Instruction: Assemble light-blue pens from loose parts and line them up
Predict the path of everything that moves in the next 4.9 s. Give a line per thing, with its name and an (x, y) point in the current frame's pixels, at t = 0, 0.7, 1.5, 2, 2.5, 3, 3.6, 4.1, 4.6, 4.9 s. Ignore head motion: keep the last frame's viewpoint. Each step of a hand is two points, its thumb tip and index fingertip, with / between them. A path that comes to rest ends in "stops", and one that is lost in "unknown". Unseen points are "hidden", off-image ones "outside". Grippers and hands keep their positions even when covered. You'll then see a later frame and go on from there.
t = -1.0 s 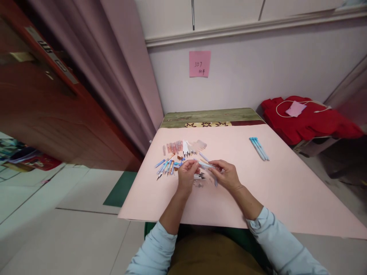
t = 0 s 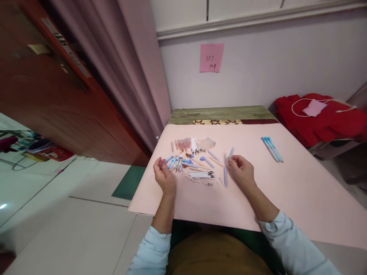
light-blue pen barrel: (231, 154) (232, 154) (228, 155) (224, 155) (223, 156) (224, 156) (219, 159) stops
left hand: (164, 165)/(161, 158) (172, 166)/(172, 161) (176, 165)/(177, 163) (184, 165)/(184, 166) (201, 177)/(201, 177) (203, 175)/(204, 179) (200, 162)/(202, 163) (204, 170)/(204, 173) (204, 179)/(204, 180) (202, 174)/(203, 177)

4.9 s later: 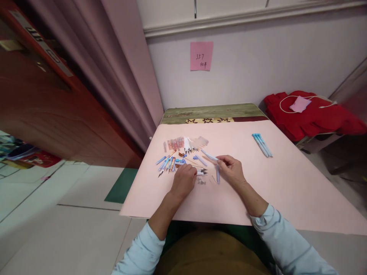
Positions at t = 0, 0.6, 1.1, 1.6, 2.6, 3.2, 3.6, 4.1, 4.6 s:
light-blue pen barrel: (212, 157) (212, 157) (213, 161) (213, 162) (219, 149) (220, 152) (221, 153) (219, 154) (218, 152)
left hand: (194, 174)/(196, 177) (194, 169)/(196, 170) (192, 164)/(194, 165) (193, 163)/(195, 165) (190, 156)/(192, 152) (156, 165)/(153, 159) stops

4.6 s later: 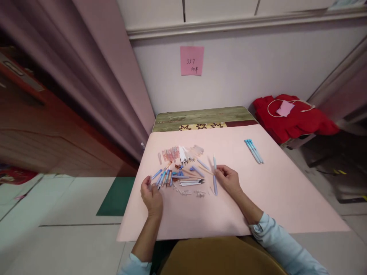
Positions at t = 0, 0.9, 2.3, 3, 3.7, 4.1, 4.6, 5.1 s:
right hand: (216, 171)/(215, 170) (220, 169)/(219, 167) (231, 163)/(226, 165) (229, 164)/(224, 165) (221, 167)/(223, 166) (220, 168)/(221, 168) (226, 166)/(226, 165) (233, 165)/(233, 164)

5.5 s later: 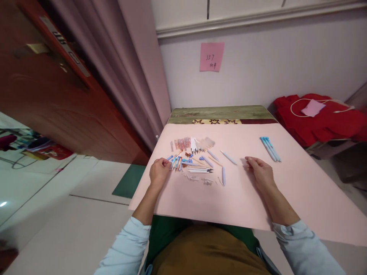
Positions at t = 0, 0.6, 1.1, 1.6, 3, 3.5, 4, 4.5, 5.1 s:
blue pen top: hidden (171, 160) (173, 159) (162, 153) (163, 149) (170, 150) (161, 150) (158, 151) (190, 167)
left hand: (169, 164)/(169, 166) (173, 164)/(171, 163) (171, 166)/(170, 166) (162, 157)/(162, 158) (163, 153)/(164, 153) (168, 154)/(168, 154) (161, 153)/(161, 153) (159, 154)/(158, 154) (191, 174)/(189, 174)
right hand: (248, 158)/(247, 158) (248, 159)/(246, 159) (247, 159)/(245, 159) (246, 160)/(245, 159) (245, 160)/(243, 160) (245, 160)/(243, 160) (236, 166)/(234, 164) (227, 179)/(224, 180) (222, 180)/(223, 182)

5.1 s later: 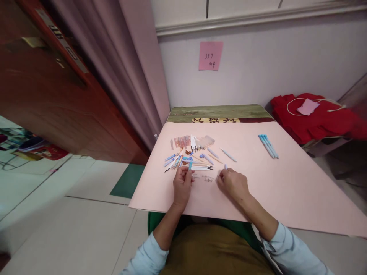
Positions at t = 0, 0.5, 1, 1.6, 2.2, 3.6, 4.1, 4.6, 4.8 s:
blue pen top: (190, 164) (203, 164) (205, 159) (197, 164) (210, 163) (189, 156) (189, 162) (187, 156) (188, 156)
left hand: (192, 171)/(190, 171) (204, 169)/(202, 165) (208, 163)/(208, 165) (206, 163)/(203, 165) (212, 167)/(208, 164) (192, 159)/(189, 157) (187, 157)/(187, 156) (189, 157)/(186, 156) (190, 158)/(187, 156)
right hand: (222, 176)/(223, 179) (218, 151)/(216, 148) (220, 152)/(219, 153) (217, 156)/(215, 155) (215, 157)/(214, 157) (226, 151)/(225, 153) (221, 155)/(219, 157) (230, 152)/(229, 154) (239, 150)/(237, 152)

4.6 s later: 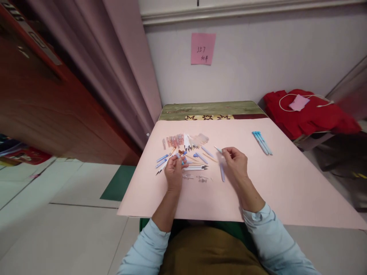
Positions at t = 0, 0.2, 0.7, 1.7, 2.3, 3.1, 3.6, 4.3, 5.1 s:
light-blue pen barrel: (220, 151) (220, 151) (222, 151) (222, 157) (215, 158) (215, 158) (215, 158) (223, 156) (207, 164)
blue pen top: (179, 157) (180, 157) (185, 157) (184, 157) (184, 156) (191, 163) stops
left hand: (181, 158)/(179, 157) (183, 159)/(179, 157) (189, 162)/(186, 157) (187, 162)/(185, 158) (187, 161)/(185, 158) (194, 167)/(195, 161) stops
right hand: (224, 151)/(223, 153) (233, 149)/(231, 151) (225, 154)/(227, 155) (228, 158)/(230, 157) (214, 177)/(212, 176) (203, 163)/(204, 162) (198, 164)/(197, 163) (226, 160)/(228, 158) (220, 165)/(219, 162)

